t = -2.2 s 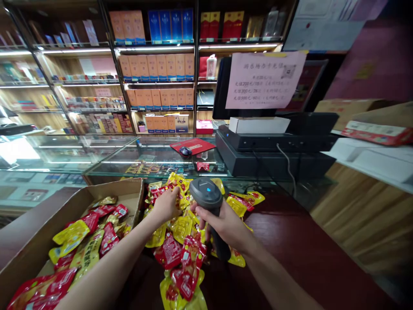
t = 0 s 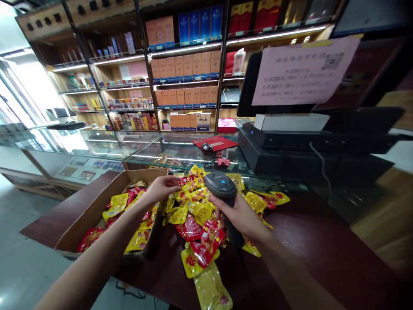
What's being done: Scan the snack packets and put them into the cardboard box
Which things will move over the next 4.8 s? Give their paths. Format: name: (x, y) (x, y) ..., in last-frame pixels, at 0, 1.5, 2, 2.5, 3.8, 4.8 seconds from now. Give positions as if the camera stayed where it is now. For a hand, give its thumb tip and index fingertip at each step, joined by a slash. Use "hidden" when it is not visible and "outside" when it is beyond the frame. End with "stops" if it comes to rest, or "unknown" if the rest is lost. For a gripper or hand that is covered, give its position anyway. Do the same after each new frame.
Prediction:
black barcode scanner: (223, 195) (219, 196) (219, 195) (222, 193) (233, 186) (228, 190)
yellow snack packet: hidden (200, 173) (201, 175) (201, 177) (142, 201) (142, 201)
left hand: (183, 189)/(183, 182) (204, 183)/(203, 179) (204, 184)/(203, 181) (202, 183)/(200, 182) (197, 177)/(198, 173) (203, 196)/(193, 191)
right hand: (208, 197)/(212, 202) (208, 199)/(214, 207) (209, 197)/(214, 208) (210, 196)/(214, 206) (220, 188)/(223, 196) (216, 190)/(219, 198)

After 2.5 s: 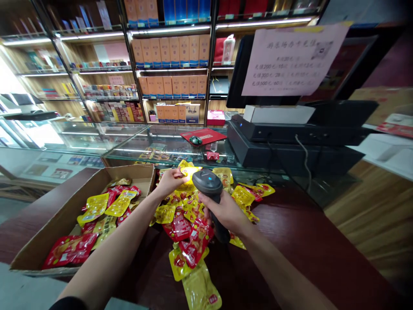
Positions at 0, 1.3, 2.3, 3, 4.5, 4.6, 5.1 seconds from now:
black barcode scanner: (210, 190) (222, 183) (218, 186) (204, 197) (208, 193) (209, 193) (206, 195)
yellow snack packet: (189, 173) (118, 206) (118, 206) (118, 206) hidden hidden hidden
yellow snack packet: hidden (190, 177) (189, 183) (184, 171) (108, 206) stops
left hand: (191, 179)/(188, 178) (185, 172)/(186, 168) (191, 192)/(181, 188) (185, 171)/(174, 172) (130, 176)/(126, 177) (150, 187)/(145, 185) (163, 220)/(170, 207)
right hand: (198, 194)/(202, 204) (209, 185)/(212, 194) (204, 188)/(208, 195) (193, 201)/(199, 205) (196, 198)/(199, 202) (196, 198)/(200, 202) (194, 201)/(198, 204)

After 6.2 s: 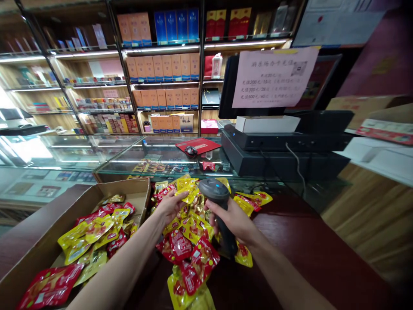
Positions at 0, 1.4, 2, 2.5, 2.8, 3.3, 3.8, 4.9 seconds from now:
black barcode scanner: (216, 200) (214, 202) (216, 206) (214, 206) (214, 202) (213, 201) (208, 207) (199, 217)
yellow snack packet: (187, 189) hidden (121, 182) (113, 214) stops
red snack packet: (165, 191) (165, 191) (165, 191) (165, 191) (165, 191) (171, 191) (176, 190) (176, 192)
right hand: (204, 201)/(206, 208) (202, 205)/(205, 214) (203, 210)/(206, 216) (201, 210)/(205, 216) (203, 206)/(204, 210) (202, 205)/(205, 213) (197, 214)/(204, 221) (188, 224)/(194, 225)

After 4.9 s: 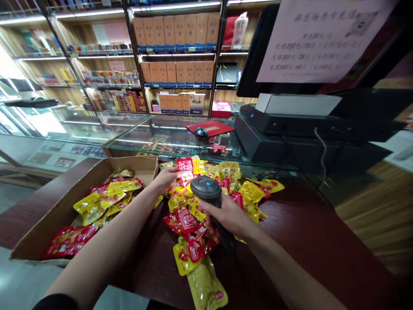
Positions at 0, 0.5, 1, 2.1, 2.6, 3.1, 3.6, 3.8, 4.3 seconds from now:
black barcode scanner: (208, 197) (219, 191) (224, 192) (234, 180) (226, 185) (220, 190) stops
red snack packet: (185, 171) (163, 159) (123, 207) stops
yellow snack packet: hidden hidden hidden (195, 165) (192, 165) (190, 175) (189, 176) (190, 175) (167, 164)
left hand: (190, 174)/(188, 171) (167, 161)/(165, 160) (147, 166)/(147, 163) (195, 171)/(193, 160) (193, 168)/(183, 168) (194, 186)/(189, 179) (193, 189)/(191, 181) (193, 188)/(192, 180) (170, 167)/(167, 159)
right hand: (197, 202)/(203, 204) (206, 197)/(210, 202) (212, 195)/(213, 200) (222, 182)/(223, 189) (214, 187)/(215, 195) (208, 194)/(212, 204) (206, 195)/(214, 208) stops

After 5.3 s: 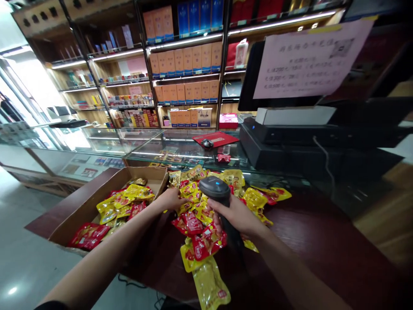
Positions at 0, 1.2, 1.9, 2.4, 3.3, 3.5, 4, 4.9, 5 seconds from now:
black barcode scanner: (217, 196) (196, 195) (193, 197) (194, 197) (197, 194) (199, 192) (197, 194) (213, 183) (211, 185)
yellow snack packet: (185, 207) (189, 171) (188, 171) (187, 172) (185, 172) (178, 164) (152, 186) stops
red snack packet: hidden hidden hidden hidden hidden hidden hidden (191, 206) (187, 192)
left hand: (190, 201)/(182, 198) (187, 174)/(184, 173) (186, 175)/(183, 174) (185, 174)/(182, 173) (184, 173)/(181, 173) (176, 167)/(173, 167) (132, 177)/(131, 173) (195, 218)/(193, 202) (193, 204)/(191, 188)
right hand: (205, 201)/(211, 209) (186, 198)/(192, 204) (183, 202)/(189, 210) (185, 201)/(192, 210) (187, 198)/(193, 206) (189, 197)/(195, 205) (187, 199)/(192, 205) (204, 189)/(209, 197) (201, 191)/(206, 197)

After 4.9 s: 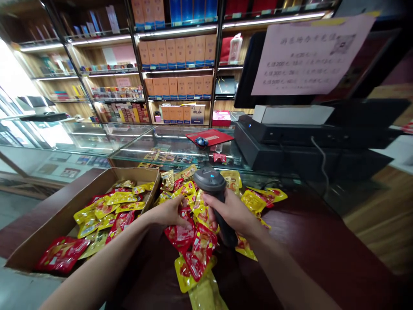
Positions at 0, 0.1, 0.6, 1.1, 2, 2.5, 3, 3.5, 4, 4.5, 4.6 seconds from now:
black barcode scanner: (212, 189) (209, 191) (198, 202) (200, 201) (199, 201) (199, 204) (191, 213) (198, 204) (204, 198) (197, 204) (197, 204)
red snack packet: (186, 213) (181, 197) (173, 183) (175, 184) (174, 186) (145, 174) (125, 190) (100, 211) stops
red snack packet: (179, 235) (179, 235) (179, 235) (179, 235) (179, 235) (179, 235) (179, 235) (172, 225) (179, 181) (174, 182) (175, 182)
left hand: (190, 227)/(187, 208) (188, 211)/(186, 192) (181, 193)/(173, 179) (181, 190)/(171, 183) (177, 189)/(172, 185) (154, 179)/(143, 170) (132, 200)/(129, 187) (168, 226)/(172, 225) (183, 180)/(183, 178) (180, 181)/(178, 179) (181, 181)/(178, 180)
right hand: (201, 196)/(207, 205) (198, 198)/(203, 205) (188, 209)/(194, 215) (190, 206)/(195, 214) (186, 211)/(194, 220) (185, 215)/(192, 218) (177, 224)/(187, 225) (185, 213)/(192, 219) (192, 204)/(197, 211) (186, 209)/(193, 216) (185, 210)/(193, 216)

